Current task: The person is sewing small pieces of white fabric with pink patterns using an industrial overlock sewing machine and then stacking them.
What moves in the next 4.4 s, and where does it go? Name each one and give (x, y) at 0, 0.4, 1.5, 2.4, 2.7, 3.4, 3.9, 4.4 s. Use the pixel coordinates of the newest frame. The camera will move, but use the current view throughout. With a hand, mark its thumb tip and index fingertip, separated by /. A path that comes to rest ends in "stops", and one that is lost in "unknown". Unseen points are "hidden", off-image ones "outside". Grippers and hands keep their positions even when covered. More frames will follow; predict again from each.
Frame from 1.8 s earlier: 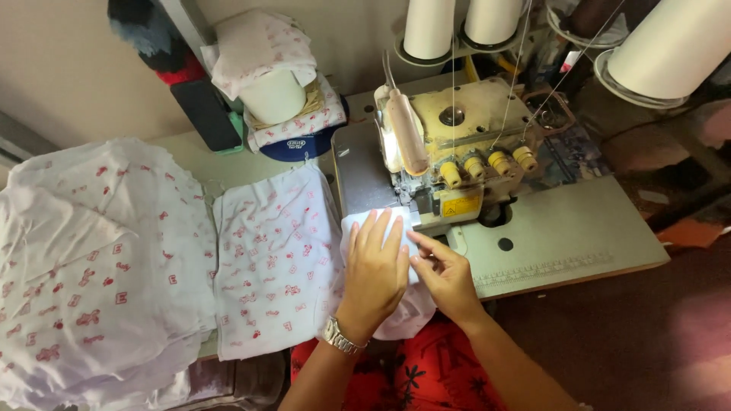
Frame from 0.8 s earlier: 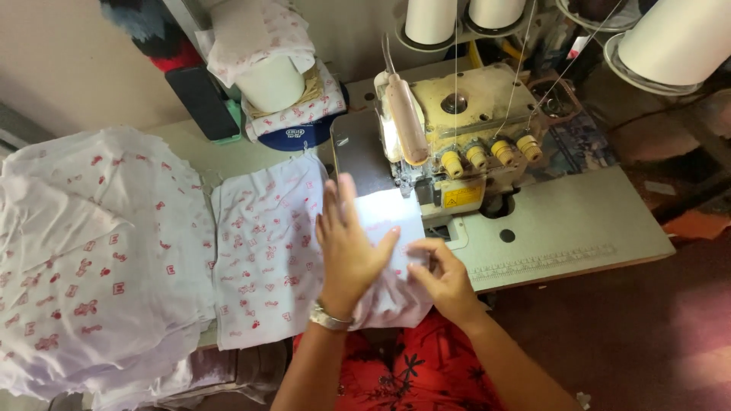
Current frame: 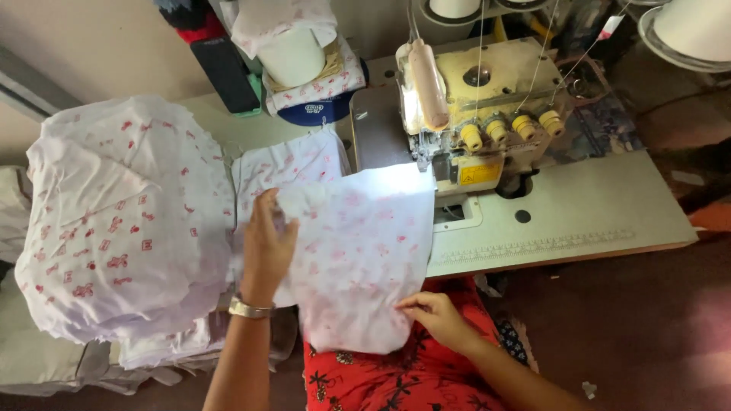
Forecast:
white fabric piece with pink pattern: (360, 257) (380, 244) (371, 233) (363, 229) (358, 231) (353, 235) (364, 220) (368, 222)
left hand: (294, 220)/(276, 191) (403, 343)/(410, 324) (331, 251)/(337, 265) (324, 243)/(335, 249) (314, 243)/(329, 240) (309, 232)/(312, 230) (349, 238)/(358, 237) (356, 243)/(359, 233)
right hand: (405, 309)/(394, 306) (407, 306)/(394, 301) (349, 253)/(344, 242) (348, 245)/(345, 253) (352, 252)/(348, 254) (352, 277)/(346, 281) (353, 244)/(354, 244) (363, 237)/(365, 238)

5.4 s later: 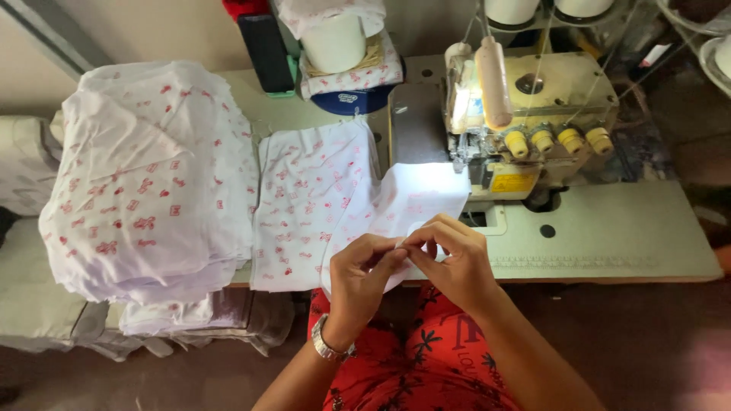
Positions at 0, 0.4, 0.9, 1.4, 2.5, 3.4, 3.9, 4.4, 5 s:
white fabric piece with pink pattern: (402, 223) (406, 248) (406, 257) (405, 257) (407, 251) (406, 252) (409, 250) (411, 250) (423, 231)
left hand: (406, 249)/(405, 241) (444, 344)/(453, 344) (462, 368)/(457, 369) (466, 367)/(453, 369) (456, 368)/(451, 369) (453, 372)/(450, 372) (453, 369)/(451, 370) (408, 346)/(414, 341) (424, 238)/(429, 233)
right hand: (402, 245)/(405, 246) (464, 234)/(475, 219) (457, 247)/(467, 241) (458, 236)/(458, 236) (453, 242)/(448, 246) (460, 282)/(462, 286) (465, 282)/(470, 287) (475, 282)/(461, 278) (465, 285)/(461, 283)

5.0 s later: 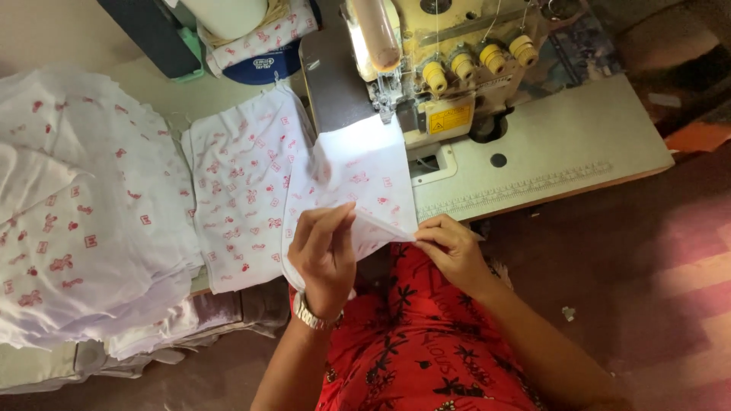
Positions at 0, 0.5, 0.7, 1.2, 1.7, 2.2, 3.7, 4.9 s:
white fabric piece with pink pattern: (354, 200) (365, 195) (369, 191) (371, 191) (371, 193) (370, 185) (350, 153) (334, 127)
left hand: (347, 210)/(350, 205) (356, 154)/(357, 148) (360, 153)/(362, 148) (359, 151)/(358, 145) (359, 150)/(359, 146) (357, 143)/(358, 139) (334, 115)/(335, 98) (306, 89)/(307, 69)
right hand: (416, 240)/(411, 239) (416, 245)/(420, 248) (415, 245)/(421, 247) (419, 246)/(418, 245) (418, 251)/(419, 248) (418, 244)/(419, 242) (404, 177)/(404, 174) (396, 136)/(389, 124)

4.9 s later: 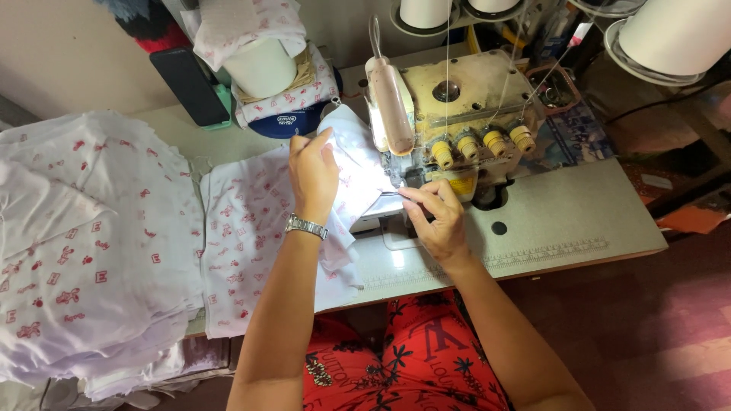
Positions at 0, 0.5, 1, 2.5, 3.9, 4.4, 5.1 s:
white fabric piece with pink pattern: (348, 185) (346, 182) (341, 177) (399, 253) (330, 330) (349, 256) (366, 268)
left hand: (326, 149)/(329, 131) (319, 149)/(320, 132) (314, 154)/(305, 134) (369, 266)/(357, 252) unknown
right hand: (407, 200)/(401, 189) (411, 240)/(408, 224) (402, 259)/(400, 247) (427, 195)/(422, 188) (446, 277)/(444, 268) (406, 207)/(402, 203) (402, 210)/(408, 202)

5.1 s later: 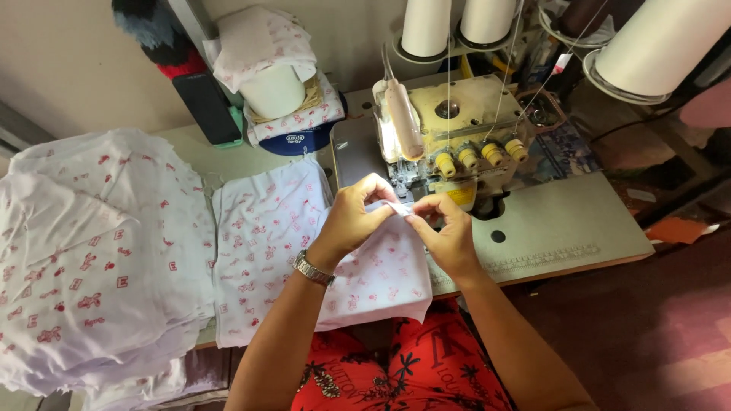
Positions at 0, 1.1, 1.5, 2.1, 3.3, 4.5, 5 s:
left hand: (396, 208)/(395, 201) (384, 204)/(390, 199) (395, 215)/(394, 215) (395, 207)/(396, 204) (403, 205)/(405, 203) (402, 189)/(403, 187) (401, 184)/(403, 184)
right hand: (407, 216)/(413, 208) (409, 212)/(404, 199) (404, 200)/(407, 200) (392, 215)/(406, 201) (406, 203)/(414, 199) (411, 260)/(421, 254) (412, 260)/(417, 260)

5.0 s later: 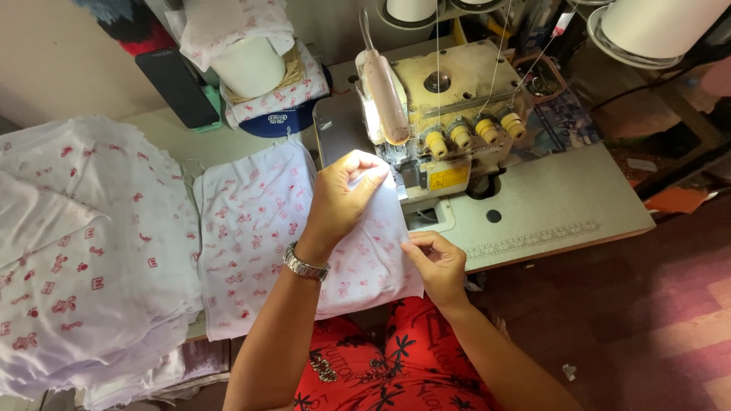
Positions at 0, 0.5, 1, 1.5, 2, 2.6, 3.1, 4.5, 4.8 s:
white fabric piece with pink pattern: (368, 249) (370, 248) (368, 254) (369, 251) (370, 243) (371, 241) (361, 258) (347, 249) (348, 247)
left hand: (386, 168)/(387, 167) (386, 169)/(387, 170) (384, 179)/(381, 178) (400, 214)/(387, 191) (406, 207)/(400, 179) (376, 209)/(364, 174) (311, 260)/(309, 264) (337, 312)/(341, 307) (322, 292)/(321, 288)
right hand: (402, 246)/(407, 246) (409, 241)/(419, 226) (403, 258)/(410, 249) (404, 265)/(410, 260) (410, 251)/(415, 246) (406, 263)/(404, 247) (401, 313)/(387, 309) (408, 295)/(399, 282) (405, 286)/(402, 283)

